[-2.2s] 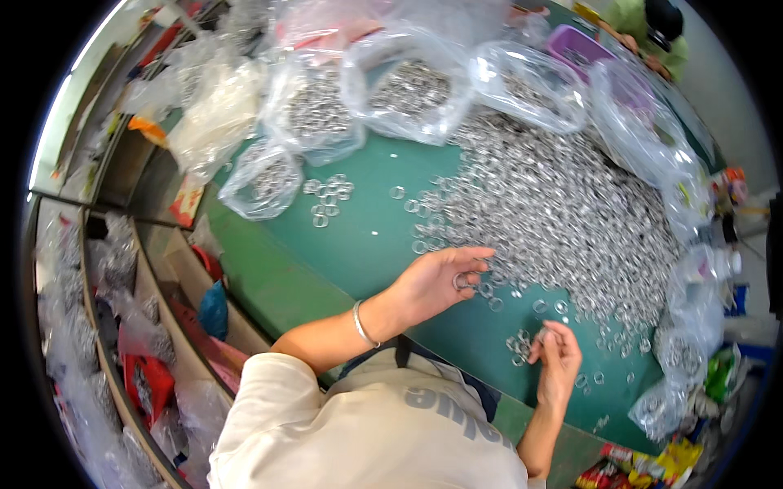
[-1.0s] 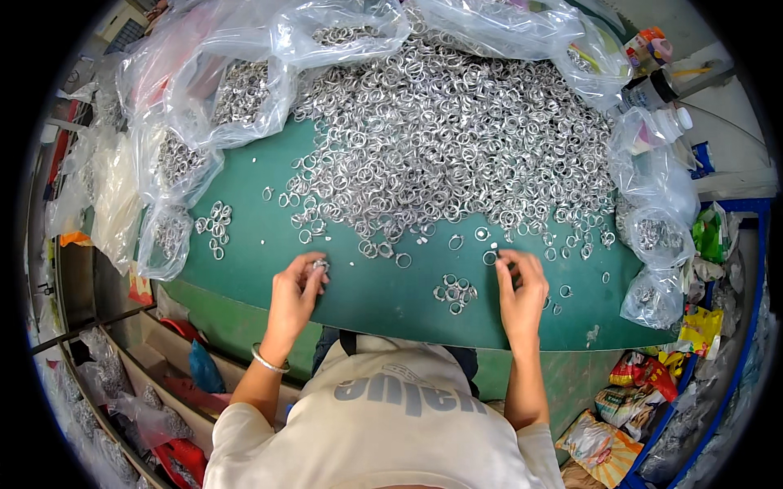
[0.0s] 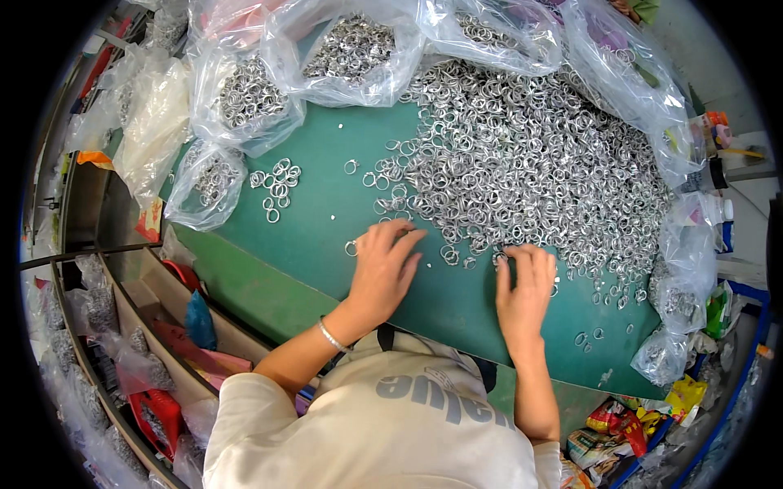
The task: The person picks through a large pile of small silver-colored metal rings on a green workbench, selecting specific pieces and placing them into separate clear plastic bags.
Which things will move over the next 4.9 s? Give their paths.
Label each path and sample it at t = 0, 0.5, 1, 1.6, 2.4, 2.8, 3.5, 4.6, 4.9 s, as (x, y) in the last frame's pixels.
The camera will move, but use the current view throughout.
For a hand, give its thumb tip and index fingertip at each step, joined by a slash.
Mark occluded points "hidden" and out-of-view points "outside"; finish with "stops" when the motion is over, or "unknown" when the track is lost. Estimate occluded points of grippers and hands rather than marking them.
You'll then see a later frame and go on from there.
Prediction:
silver metal ring: (502, 258) (531, 269) (589, 326) (596, 333) (596, 333) (596, 333) hidden hidden hidden
silver metal ring: hidden hidden hidden hidden hidden (627, 285) (608, 306) (503, 288) (353, 275)
left hand: (413, 257)/(422, 231) (432, 254)/(441, 229) (454, 263)/(467, 243) (556, 301)/(574, 290) (594, 283)/(607, 282) (605, 284)/(609, 281) (597, 293)/(595, 294) (495, 296)/(504, 278) (360, 271)/(357, 252)
right hand: (498, 262)/(507, 251) (520, 278)/(531, 266) (588, 332)/(597, 328) (604, 319)/(611, 318) (628, 309)/(632, 310) (614, 296)/(619, 296) (605, 308)/(611, 304) (579, 283)/(586, 266) (523, 257)/(529, 229)

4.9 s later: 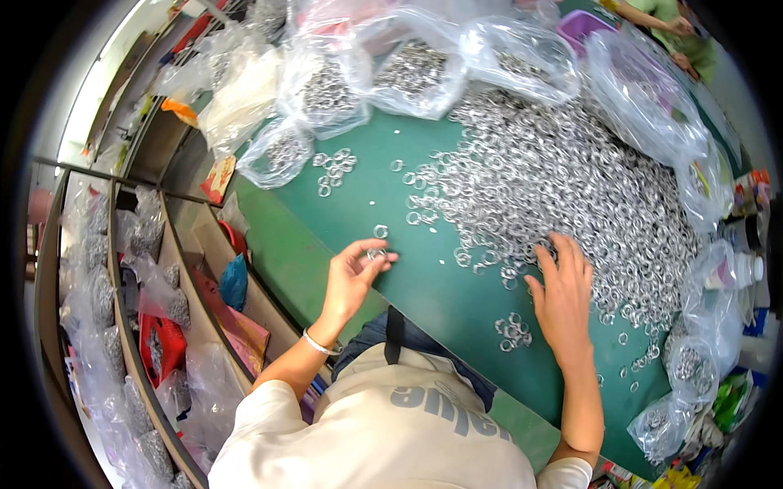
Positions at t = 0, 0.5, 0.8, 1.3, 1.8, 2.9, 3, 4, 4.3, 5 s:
silver metal ring: (374, 254) (348, 224) (345, 218) (334, 209) (334, 209) (334, 209) (334, 209) hidden hidden hidden
silver metal ring: hidden hidden hidden hidden (432, 186) (416, 222) (418, 220) (362, 223) hidden hidden
left hand: (383, 257)/(386, 241) (349, 223)/(354, 214) (347, 225)/(353, 209) (402, 193)/(404, 167) (406, 201)/(409, 183) (397, 205)/(401, 177) (405, 199)/(409, 177) (358, 229)/(359, 211) (358, 245)/(362, 225) (156, 413)/(171, 436)
right hand: (534, 279)/(543, 251) (545, 267)/(557, 228) (467, 247)/(466, 199) (484, 220)/(490, 205) (435, 199)/(436, 180) (416, 229)/(418, 215) (416, 227)/(419, 213) (374, 237)/(373, 212) (448, 231)/(446, 206) (481, 218)/(485, 192)

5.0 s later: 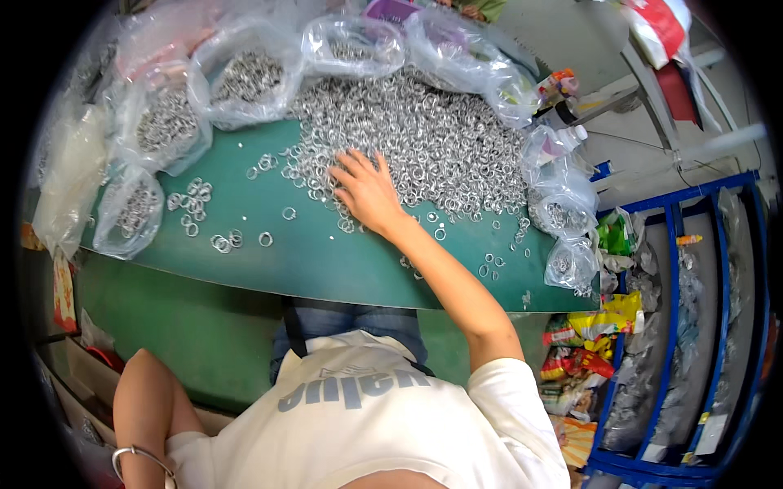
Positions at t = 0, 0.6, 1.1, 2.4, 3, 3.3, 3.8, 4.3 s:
silver metal ring: hidden hidden hidden (336, 196) (322, 196) (326, 205) (295, 211) (265, 217)
left hand: outside outside (291, 189)/(290, 180) (292, 192)/(294, 179) (303, 208)/(300, 198) (286, 211)/(283, 203) (243, 232)/(240, 212) (238, 240)/(237, 226)
right hand: (342, 195)/(338, 172) (327, 237)/(315, 216) (366, 222)/(364, 214) (338, 193)/(332, 203) (323, 189)/(320, 199) (328, 198)/(325, 206) (284, 207)/(285, 203) (271, 213)/(273, 209)

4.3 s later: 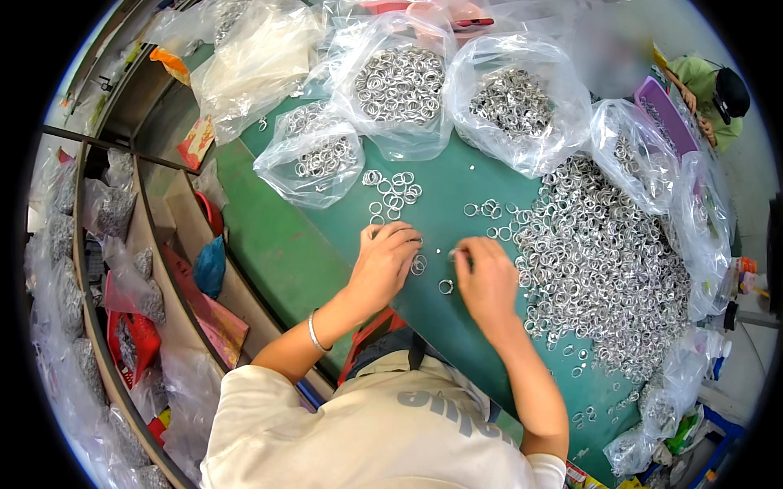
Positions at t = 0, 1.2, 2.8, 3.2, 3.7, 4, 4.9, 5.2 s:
silver metal ring: hidden hidden (514, 313) (537, 359) (582, 406) (582, 404) hidden hidden
left hand: (414, 254)/(422, 242) (470, 225)/(481, 201) (508, 315)/(511, 307) (524, 359)/(535, 347) (549, 346)/(561, 337) (550, 348)/(559, 344) (569, 406)/(588, 399) (565, 409)/(583, 407)
right hand: (462, 253)/(466, 251) (521, 221)/(527, 211) (510, 323)/(521, 311) (541, 364)/(543, 360) (584, 410)/(588, 412) (586, 414)/(593, 405) (579, 406)/(590, 402) (594, 413)/(599, 413)

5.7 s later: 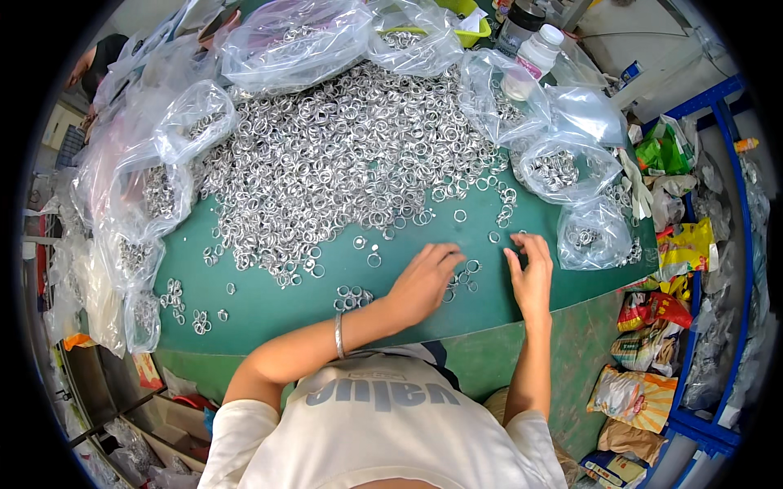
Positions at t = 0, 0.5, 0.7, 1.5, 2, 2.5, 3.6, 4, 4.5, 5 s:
silver metal ring: (494, 237) (481, 242) (472, 259) hidden hidden hidden hidden hidden hidden hidden
left hand: (449, 277)/(464, 256) (450, 221)/(455, 210) (454, 228)/(460, 216) (313, 309)/(308, 290) (213, 330)/(200, 324) (185, 302)/(173, 295) (293, 259)/(279, 236) (292, 256)/(289, 243) (325, 233)/(318, 225) (326, 241)/(320, 231)
right hand: (506, 253)/(514, 241) (482, 254)/(487, 247) (483, 261)/(485, 254) (431, 265)/(428, 256) (383, 278)/(376, 266) (388, 266)/(384, 254) (370, 234)/(365, 224) (339, 242)/(334, 233) (352, 243)/(347, 238) (359, 249)/(352, 243)

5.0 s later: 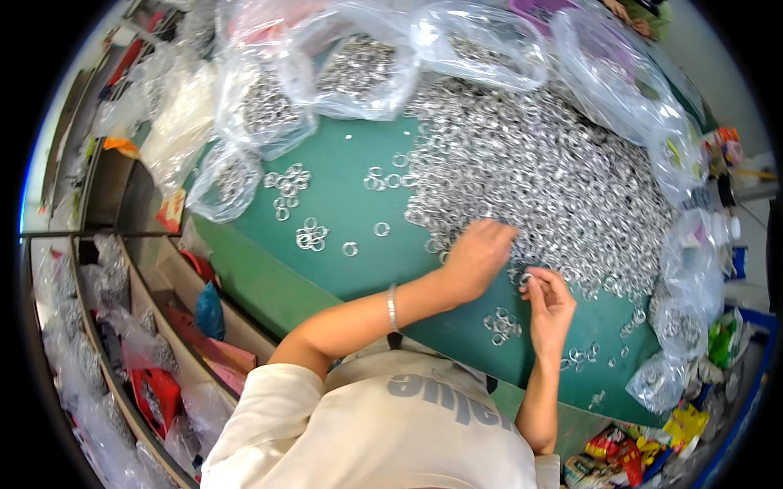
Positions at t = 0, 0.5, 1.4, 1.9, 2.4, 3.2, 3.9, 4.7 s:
silver metal ring: hidden hidden (433, 248) (303, 174) hidden hidden hidden hidden
silver metal ring: hidden hidden hidden hidden (520, 246) (491, 259) (480, 241) (274, 181)
left hand: (503, 251)/(509, 241) (499, 244)/(507, 235) (435, 255)/(450, 249) (316, 196)/(319, 183) (465, 220)/(467, 213) (459, 234)/(461, 223) (474, 246)/(475, 243) (291, 186)/(277, 177)
right hand: (528, 280)/(526, 271) (538, 281)/(536, 272) (523, 285)/(523, 277) (493, 239)/(499, 231) (526, 245)/(519, 245) (491, 260)/(491, 251) (483, 245)/(484, 235) (488, 268)/(492, 258)

